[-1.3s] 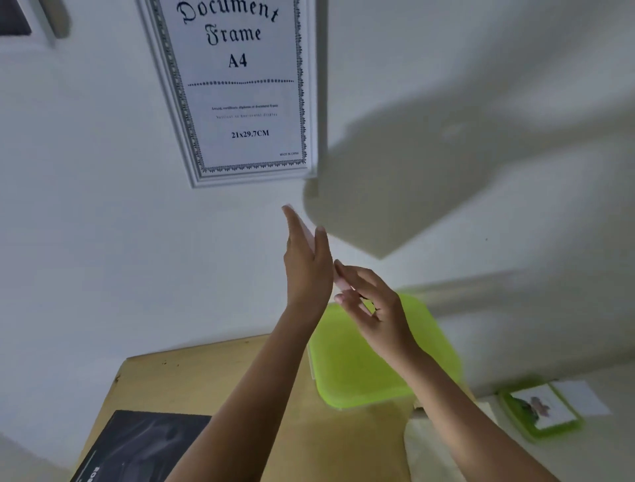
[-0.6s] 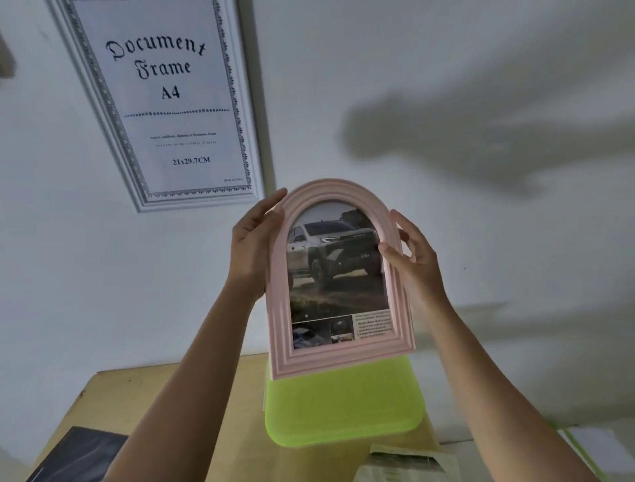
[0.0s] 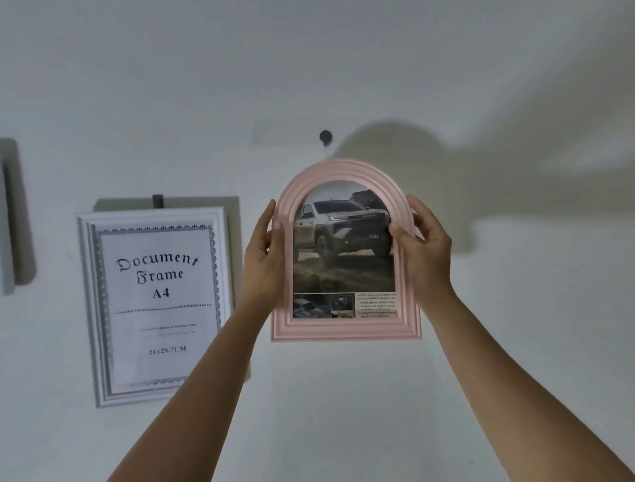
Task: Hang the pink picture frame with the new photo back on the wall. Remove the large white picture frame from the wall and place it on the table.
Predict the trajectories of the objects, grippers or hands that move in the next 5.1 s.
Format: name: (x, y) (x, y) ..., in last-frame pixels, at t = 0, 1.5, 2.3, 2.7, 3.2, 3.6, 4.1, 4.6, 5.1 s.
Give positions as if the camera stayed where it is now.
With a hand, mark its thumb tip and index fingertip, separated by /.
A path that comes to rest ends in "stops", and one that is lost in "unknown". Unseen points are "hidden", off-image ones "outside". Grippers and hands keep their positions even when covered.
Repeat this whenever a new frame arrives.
pink arched picture frame: (344, 252) (331, 220) stops
large white picture frame: (162, 304) (162, 304) (162, 304) (162, 304) (162, 304) (168, 299) (150, 289) outside outside
white paper insert: (162, 304) (162, 304) (162, 304) (162, 304) (162, 304) (165, 301) (148, 291) outside outside
left hand: (278, 222)/(273, 199) (282, 206)/(266, 185) (286, 232)/(273, 207) (284, 235)/(268, 212) (156, 267)/(137, 239) (101, 343)/(82, 312) (66, 342)/(57, 308) outside outside
right hand: (393, 226)/(404, 198) (371, 199)/(387, 173) (370, 226)/(389, 196) (376, 228)/(390, 200) (255, 271)/(254, 246) (223, 347)/(233, 319) (208, 336)/(214, 317) outside outside

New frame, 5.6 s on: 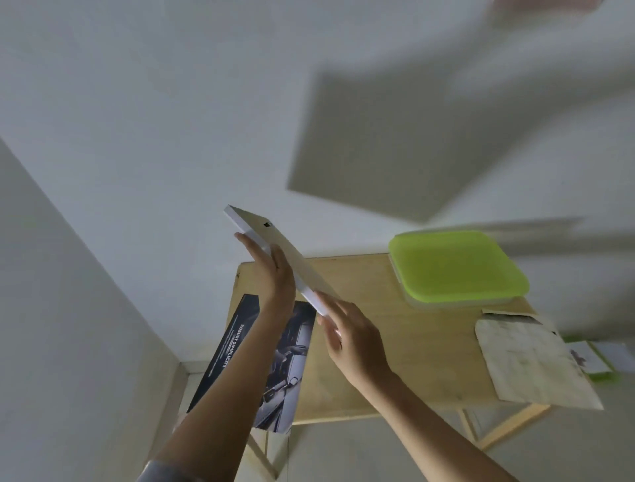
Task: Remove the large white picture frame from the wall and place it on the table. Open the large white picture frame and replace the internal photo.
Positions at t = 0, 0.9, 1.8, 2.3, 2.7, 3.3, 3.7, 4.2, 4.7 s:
large white picture frame: (285, 263) (338, 357) (366, 367) (368, 365) (368, 367) (364, 364) stops
brown backing board: (292, 258) (338, 357) (366, 367) stops
left hand: (269, 249)/(235, 234) (287, 313)/(281, 299) (326, 344)/(310, 329) (327, 340)/(315, 329) (321, 299)/(320, 293) (332, 296)/(331, 299) (331, 296)/(330, 298) (319, 298)/(319, 301) (314, 300)/(316, 300)
right hand: (322, 318)/(313, 292) (391, 356)/(385, 347) (413, 371)/(412, 363) (405, 348)/(405, 335) (363, 311)/(363, 307) stops

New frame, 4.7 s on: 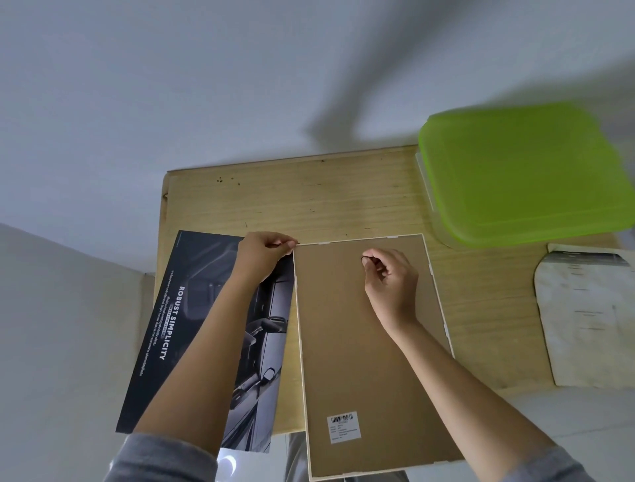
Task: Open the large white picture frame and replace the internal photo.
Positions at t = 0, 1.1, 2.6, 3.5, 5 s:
large white picture frame: (371, 347) (371, 346) (373, 342) (365, 340) (356, 330)
brown backing board: (371, 347) (371, 345) (368, 333) (359, 315) (348, 298)
left hand: (293, 242)/(295, 240) (290, 242)/(296, 240) (287, 238)/(286, 233) (280, 219)/(280, 218) (261, 210)/(266, 208)
right hand: (371, 260)/(363, 257) (369, 256)/(361, 252) (438, 282)/(430, 271) (428, 275)/(422, 264) (409, 257)/(404, 253)

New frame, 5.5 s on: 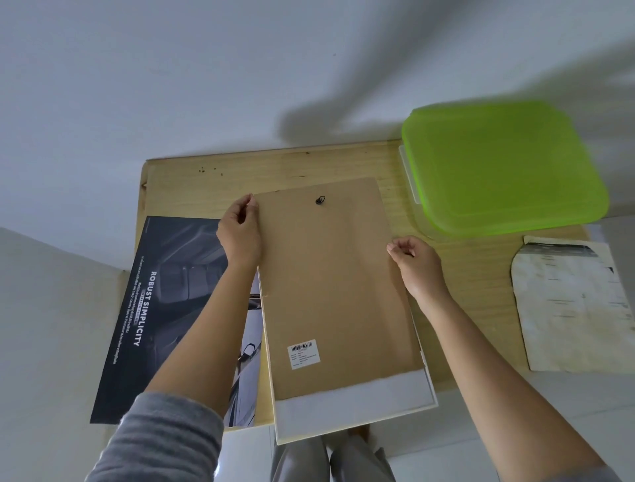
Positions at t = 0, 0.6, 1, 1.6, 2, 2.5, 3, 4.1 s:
large white picture frame: (340, 318) (331, 339) stops
brown backing board: (334, 284) (339, 273) (331, 266) (313, 233) (433, 227) (567, 407) (506, 359) (480, 356)
left hand: (251, 201)/(251, 195) (260, 208)/(262, 198) (260, 212)/(250, 197) (231, 173)/(214, 151) (334, 181)/(288, 120) (498, 381)/(463, 328) (467, 362)/(441, 346) (409, 358)/(381, 318)
right hand: (389, 243)/(388, 246) (400, 241)/(399, 236) (391, 241)/(395, 223) (380, 213)/(390, 187) (533, 187)/(554, 140) (632, 389)/outside (559, 356)/(556, 327) (483, 350)/(489, 310)

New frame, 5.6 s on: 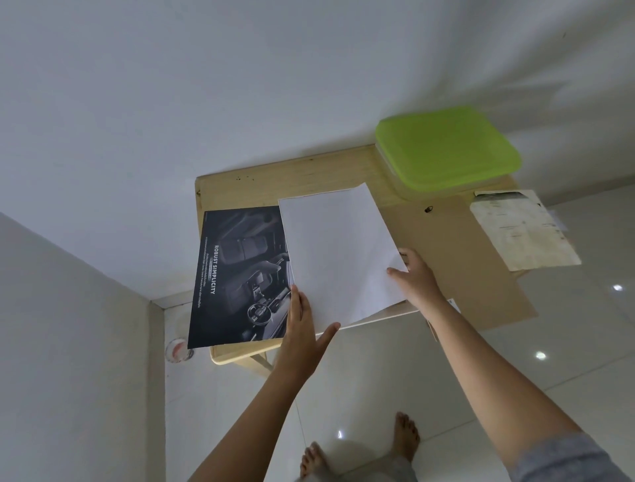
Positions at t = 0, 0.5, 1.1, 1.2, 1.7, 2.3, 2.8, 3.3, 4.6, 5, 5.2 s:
white paper insert: (340, 256) (350, 240) (449, 217) (486, 229) (536, 247) (529, 244) (527, 245) (526, 245) (532, 244) stops
double-sided car brochure photo: (246, 274) (246, 274) (246, 274) (246, 274) (246, 274) (246, 274) (246, 274) (246, 274) (254, 277) (229, 277) (218, 255)
left hand: (341, 320)/(299, 285) (333, 304)/(298, 276) (408, 263)/(382, 236) (453, 269)/(428, 239) (519, 278)/(502, 256) (529, 252)/(510, 227) (536, 252)/(516, 228) (529, 251)/(515, 227) (204, 318)/(195, 295) (173, 309)/(159, 288) (178, 275)/(172, 251)
right hand: (390, 269)/(388, 252) (403, 272)/(407, 243) (506, 259)/(511, 230) (549, 264)/(552, 237) (604, 266)/(593, 249) (552, 249)/(545, 229) (543, 246)/(537, 230) (545, 245)/(536, 232) (274, 300)/(272, 271) (245, 295)/(246, 268) (199, 228)/(207, 210)

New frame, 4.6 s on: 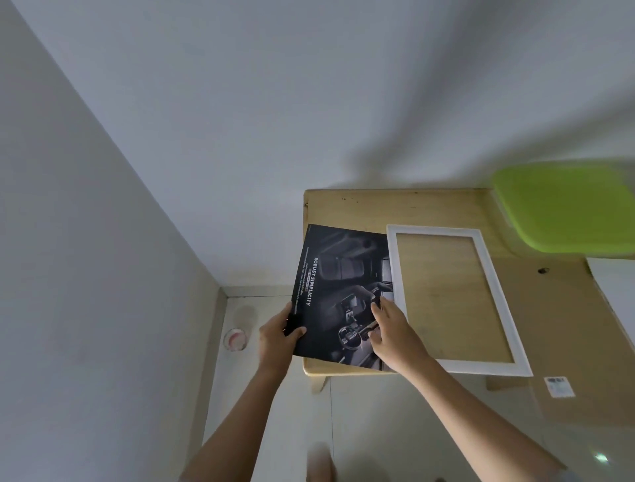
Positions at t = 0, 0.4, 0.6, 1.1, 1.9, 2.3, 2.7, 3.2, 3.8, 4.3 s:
large white picture frame: (450, 295) (450, 295) (450, 295) (450, 295) (450, 295) (450, 295) (446, 294) (417, 293) (419, 294) (439, 298)
double-sided car brochure photo: (345, 296) (327, 291) (331, 270) (400, 252) (440, 298) (440, 294) (436, 298) (413, 296) (416, 295) (439, 298)
left hand: (303, 327)/(297, 302) (286, 313)/(279, 291) (308, 285)/(309, 263) (419, 264)/(434, 250) (490, 324)/(454, 289) (477, 318)/(451, 283) (400, 296)/(387, 283) (376, 298)/(358, 277) (377, 296)/(361, 279) (555, 347)/(528, 316)
right hand: (370, 326)/(371, 296) (346, 315)/(348, 288) (333, 246)/(337, 229) (437, 221)/(416, 201) (502, 300)/(493, 282) (473, 304)/(467, 283) (483, 298)/(492, 282) (455, 303)/(462, 282) (477, 300)/(478, 282) (593, 349)/(588, 326)

